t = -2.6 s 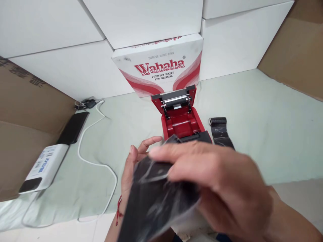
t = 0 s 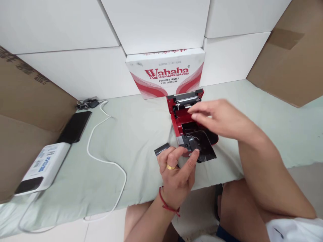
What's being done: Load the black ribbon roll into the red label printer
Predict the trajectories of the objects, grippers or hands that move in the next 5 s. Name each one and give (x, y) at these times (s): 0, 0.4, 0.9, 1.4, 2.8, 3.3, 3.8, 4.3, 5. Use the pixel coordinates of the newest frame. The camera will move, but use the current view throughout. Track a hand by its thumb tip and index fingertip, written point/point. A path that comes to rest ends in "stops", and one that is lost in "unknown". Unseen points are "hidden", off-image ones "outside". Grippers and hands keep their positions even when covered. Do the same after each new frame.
red and black label printer: (189, 124) (191, 127) (192, 129) (193, 132) (195, 134) (193, 130) (192, 131) (193, 127) (193, 127)
black ribbon roll with crinkled tail: (162, 150) (162, 150) (162, 150) (162, 150) (162, 150) (162, 150) (162, 150) (162, 150) (167, 161)
black ribbon roll with smooth tail: (198, 141) (199, 143) (200, 142) (200, 142) (198, 141) (198, 144) (194, 133) (250, 103) (232, 142)
left hand: (186, 157)/(201, 150) (187, 158)/(201, 154) (169, 150)/(173, 123) (178, 141)/(172, 128) (182, 141)/(169, 104) (182, 143)/(172, 109) (184, 141)/(171, 112) (175, 133)/(165, 123) (161, 153)/(160, 148)
right hand: (193, 114)/(187, 117) (193, 106)/(187, 102) (207, 133)/(196, 129) (207, 132)/(198, 129) (206, 138)/(199, 143) (209, 147)/(193, 151) (199, 130)/(190, 133) (262, 86)/(261, 90) (243, 140)/(230, 137)

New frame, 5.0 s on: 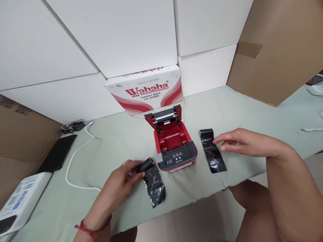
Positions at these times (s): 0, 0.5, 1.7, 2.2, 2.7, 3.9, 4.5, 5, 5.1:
black ribbon roll with crinkled tail: (151, 179) (167, 158) (174, 148) (170, 143) (172, 142) (174, 145) stops
left hand: (144, 171)/(145, 165) (157, 152)/(157, 142) (179, 150)/(179, 141) (180, 163)/(187, 162) (181, 166)/(184, 154) (150, 172)/(151, 151) (151, 157)/(158, 147) (158, 156)/(149, 140) (160, 156)/(149, 138)
right hand: (221, 149)/(212, 145) (217, 127)/(213, 132) (198, 121)/(196, 125) (181, 95)/(179, 97) (188, 120)/(178, 107) (187, 135)/(180, 143) (185, 133)/(182, 143) (180, 152)/(170, 139) (179, 152)/(171, 144)

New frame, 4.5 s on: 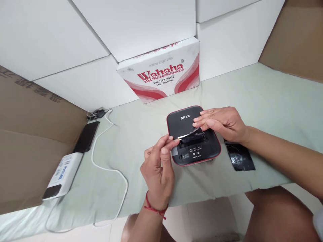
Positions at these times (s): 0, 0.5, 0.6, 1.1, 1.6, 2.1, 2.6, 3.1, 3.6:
red and black label printer: (193, 135) (192, 136) (192, 135) (188, 134) (185, 129) stops
black ribbon roll with crinkled tail: (192, 136) (190, 136) (191, 136) (193, 146) (163, 83) (166, 165) (171, 166) stops
black ribbon roll with smooth tail: (240, 155) (240, 155) (240, 155) (240, 155) (240, 155) (236, 146) (234, 141) (237, 144) (199, 149)
left hand: (165, 147)/(172, 137) (173, 147)/(163, 129) (175, 148)/(163, 127) (176, 149)/(161, 123) (144, 140)/(145, 140) (129, 147)/(127, 149) (155, 143)/(152, 144) (153, 142)/(151, 144) (181, 175)/(189, 160)
right hand: (205, 122)/(200, 134) (199, 145)/(187, 129) (197, 145)/(189, 134) (200, 139)/(194, 145) (145, 90)/(155, 111) (167, 168)/(166, 171) (229, 122)/(227, 119) (240, 126)/(234, 114) (189, 130)/(190, 129)

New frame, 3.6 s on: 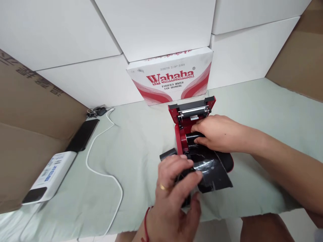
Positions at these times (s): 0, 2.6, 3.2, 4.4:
black ribbon roll with crinkled tail: (168, 156) (168, 156) (177, 174) (173, 183)
black ribbon roll with smooth tail: (207, 161) (206, 160) (212, 153) (238, 179)
left hand: (188, 190)/(200, 175) (174, 156)/(167, 141) (170, 162)/(173, 151) (169, 187)/(158, 157)
right hand: (197, 139)/(197, 138) (212, 141)/(203, 149) (203, 137)/(201, 139) (230, 152)/(212, 152)

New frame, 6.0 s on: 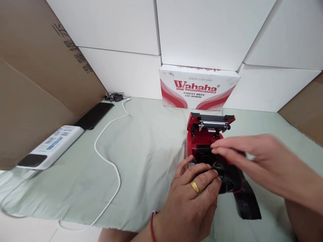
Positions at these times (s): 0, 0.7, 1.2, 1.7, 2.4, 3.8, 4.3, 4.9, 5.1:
red and black label printer: (211, 149) (211, 156) (210, 157) (211, 156) (211, 156) (211, 156) (211, 156) (211, 156) (210, 154)
black ribbon roll with crinkled tail: (215, 163) (216, 180) (212, 175) (211, 172) (230, 143) (167, 158) (165, 170) stops
black ribbon roll with smooth tail: (247, 202) (247, 202) (247, 202) (247, 202) (247, 202) (267, 203) (218, 173) (216, 176) (217, 176)
left hand: (211, 194)/(230, 184) (205, 199)/(225, 189) (192, 164)/(202, 153) (194, 163)/(177, 132) (180, 155)/(180, 150) (168, 157)/(165, 147) (198, 198)/(215, 188) (205, 199)/(222, 197) (206, 199)/(222, 198)
right hand: (223, 146)/(212, 146) (234, 163)/(214, 159) (235, 170)/(217, 171) (218, 179)/(208, 175) (250, 146)/(245, 144) (271, 188)/(259, 190) (211, 150)/(204, 145) (237, 121)/(230, 106) (222, 128)/(216, 111)

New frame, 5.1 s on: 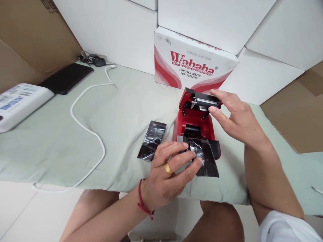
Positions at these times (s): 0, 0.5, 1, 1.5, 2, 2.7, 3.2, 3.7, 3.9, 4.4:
black ribbon roll with crinkled tail: (152, 140) (152, 140) (152, 140) hidden hidden (158, 143) (162, 145) (150, 129) (165, 178) (190, 168)
black ribbon roll with smooth tail: (201, 148) (206, 145) (206, 145) (200, 154) (202, 145) (202, 146) (239, 133) (225, 158) stops
left hand: (188, 165)/(202, 163) (165, 147)/(185, 123) (177, 136)/(182, 118) (181, 139)/(168, 107) (172, 130)/(168, 122) (154, 130)/(161, 123) (158, 132)/(157, 129) (161, 134)/(155, 116) (181, 187)/(183, 160) (195, 168)/(193, 138)
right hand: (212, 107)/(210, 90) (219, 138)/(207, 139) (218, 136)/(206, 136) (233, 174)/(202, 168) (201, 127)/(193, 128) (196, 131)/(190, 127) (246, 127)/(235, 119) (224, 131)/(215, 129) (231, 135)/(218, 137) (198, 160)/(182, 141)

